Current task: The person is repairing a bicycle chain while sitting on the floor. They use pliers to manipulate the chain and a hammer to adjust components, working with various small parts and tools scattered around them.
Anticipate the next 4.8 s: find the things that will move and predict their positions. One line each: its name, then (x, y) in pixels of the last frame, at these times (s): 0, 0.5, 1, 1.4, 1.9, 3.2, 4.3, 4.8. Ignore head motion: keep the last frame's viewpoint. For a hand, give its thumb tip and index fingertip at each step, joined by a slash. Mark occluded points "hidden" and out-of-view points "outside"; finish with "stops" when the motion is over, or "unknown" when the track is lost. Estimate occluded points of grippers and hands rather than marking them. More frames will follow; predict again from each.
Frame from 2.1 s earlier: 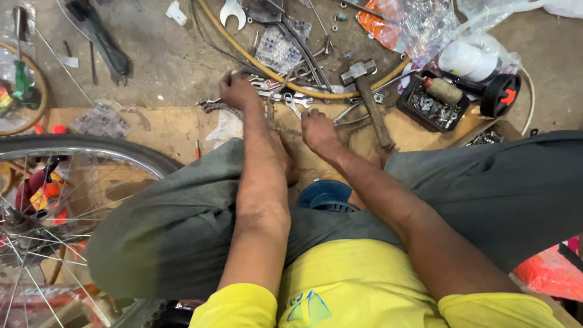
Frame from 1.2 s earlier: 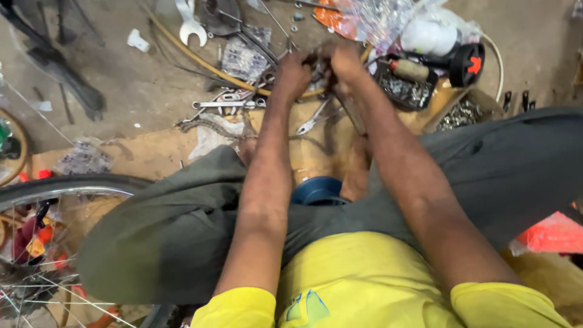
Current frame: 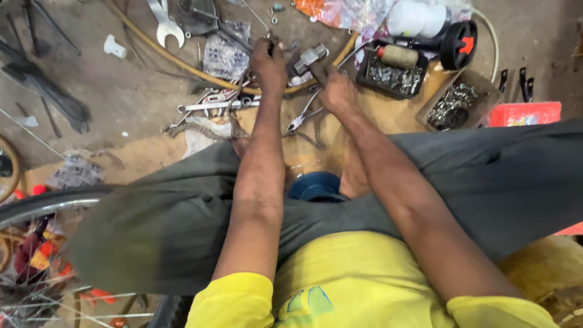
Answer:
wooden-handled hammer: (321, 75) (328, 76) (329, 77) (330, 76) (331, 75) (335, 34) (342, 86) (342, 86)
metal pliers: (303, 117) (303, 117) (303, 117) (303, 117) (303, 117) (303, 117) (298, 133) (306, 84)
short bicycle chain piece: (271, 46) (282, 40) (283, 42) (280, 42) (282, 43) (296, 42) hidden (282, 9)
left hand: (278, 46)/(274, 42) (287, 43)/(285, 35) (288, 45)/(286, 40) (287, 46)/(281, 36) (288, 47)/(283, 40) (296, 47)/(294, 41) (293, 59)/(290, 52) (286, 18)/outside
right hand: (325, 87)/(329, 71) (326, 96)/(340, 86) (327, 96)/(339, 87) (329, 93)/(340, 87) (329, 93)/(341, 86) (334, 60)/(347, 27) (301, 136)/(298, 128) (305, 91)/(301, 89)

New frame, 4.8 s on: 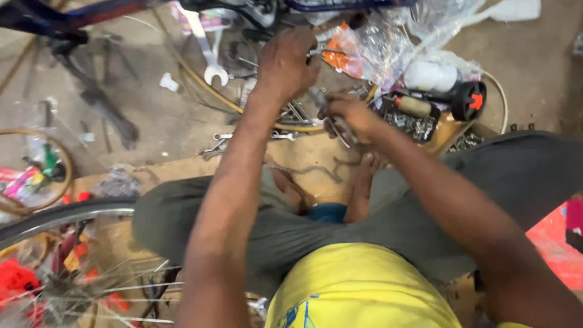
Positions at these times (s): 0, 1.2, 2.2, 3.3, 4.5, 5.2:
metal pliers: (328, 116) (308, 94) (288, 109) (369, 102) (324, 152) (324, 152)
short bicycle chain piece: (315, 52) (278, 83) hidden (350, 89) (331, 115) hidden
left hand: (318, 58)/(312, 43) (283, 86)/(277, 78) (225, 55)/(266, 80) (345, 87)/(347, 91) (324, 113)/(330, 111) (290, 69)/(280, 76)
right hand: (327, 118)/(324, 117) (313, 124)/(313, 107) (291, 139)/(292, 118) (386, 129)/(382, 117) (339, 121)/(337, 110) (327, 98)/(328, 91)

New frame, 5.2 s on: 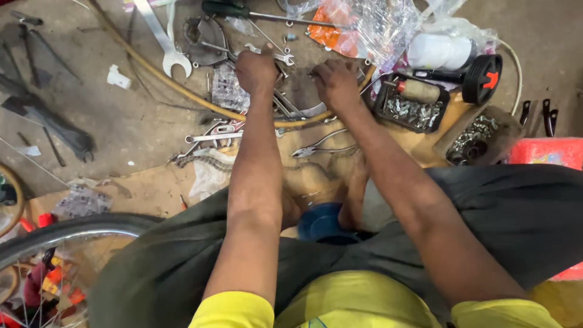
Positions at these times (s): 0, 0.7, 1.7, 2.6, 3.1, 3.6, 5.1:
left hand: (268, 49)/(257, 58) (257, 52)/(257, 50) (275, 38)/(272, 36) outside outside outside (306, 81)/(303, 76)
right hand: (316, 81)/(316, 73) (310, 79)/(313, 73) (323, 73)/(327, 56) unknown

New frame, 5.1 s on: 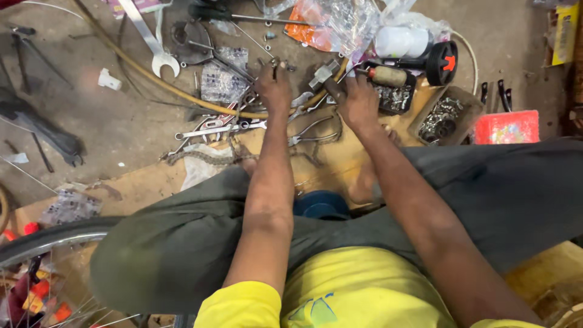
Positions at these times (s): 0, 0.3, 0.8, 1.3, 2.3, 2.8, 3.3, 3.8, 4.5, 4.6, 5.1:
wooden-handled hammer: (333, 88) (335, 88) (334, 90) (333, 91) (332, 92) (329, 96) (323, 81) (336, 93) (341, 96) stops
metal pliers: (309, 135) (309, 135) (309, 135) (309, 135) (309, 135) (309, 135) (309, 135) (309, 135) (308, 142) (310, 140) (341, 113)
short bicycle chain piece: (275, 66) (279, 70) (280, 69) (283, 69) (282, 66) (288, 67) hidden hidden hidden hidden (293, 45)
left hand: (282, 66)/(279, 62) (286, 68)/(282, 68) (287, 69)/(284, 67) (289, 69)/(284, 67) (287, 67)/(283, 67) (289, 70)/(286, 64) (294, 75)/(289, 67) (270, 69)/(269, 70) (293, 79)/(293, 70) (298, 79)/(294, 72) (294, 49)/(292, 35)
right hand: (335, 90)/(345, 84) (339, 104)/(342, 91) (339, 113)/(342, 97) (334, 108)/(339, 97) (337, 110)/(341, 99) (323, 109)/(331, 102) (314, 99)/(329, 68) (328, 104)/(337, 91) (318, 145)/(313, 134) (317, 147)/(313, 134) (344, 119)/(338, 115)

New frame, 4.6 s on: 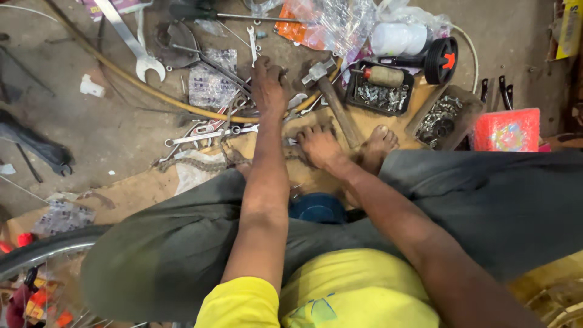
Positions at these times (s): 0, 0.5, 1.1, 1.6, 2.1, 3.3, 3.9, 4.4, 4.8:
metal pliers: (299, 139) (328, 114) (295, 81) (291, 92) (271, 109) (267, 104) (281, 85) (288, 83) (290, 88)
short bicycle chain piece: hidden (274, 44) (255, 80) (256, 84) hidden hidden (255, 65) (265, 67) (265, 68)
left hand: (284, 77)/(279, 70) (276, 47)/(273, 33) (265, 88)/(254, 62) (266, 89)/(254, 74) (200, 58)/(243, 81) (199, 57)/(231, 80) (255, 70)/(253, 64) (264, 75)/(266, 67) (267, 76)/(271, 81)
right hand: (306, 147)/(302, 133) (331, 120)/(325, 115) (299, 123)/(289, 101) (295, 125)/(289, 80) (281, 133)/(284, 114) (272, 144)/(276, 143) (284, 122)/(282, 92) (285, 118)/(286, 76) (288, 126)/(285, 98)

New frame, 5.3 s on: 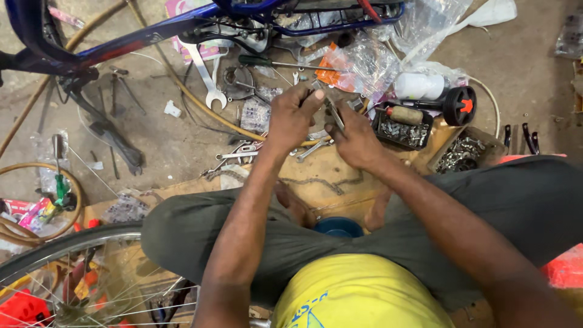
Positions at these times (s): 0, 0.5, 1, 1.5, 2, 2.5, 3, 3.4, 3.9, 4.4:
metal pliers: (332, 109) (333, 96) (335, 106) (333, 101) (333, 107) (333, 108) (357, 53) (338, 118) (299, 109) (299, 109)
left hand: (319, 95)/(312, 105) (316, 93)/(315, 104) (320, 98)/(315, 103) (317, 96)/(313, 99) (309, 93)/(316, 104) (318, 103)/(314, 91) (322, 121)/(321, 116) (317, 108)/(319, 104) (339, 116)/(333, 88) (189, 97)/(187, 103)
right hand: (329, 127)/(334, 104) (333, 126)/(336, 108) (332, 125)/(335, 108) (332, 131)/(329, 125) (333, 129)/(331, 99) (337, 137)/(337, 116) (335, 103)/(331, 91) (340, 122)/(344, 114) (355, 83)/(350, 84) (310, 114)/(312, 106)

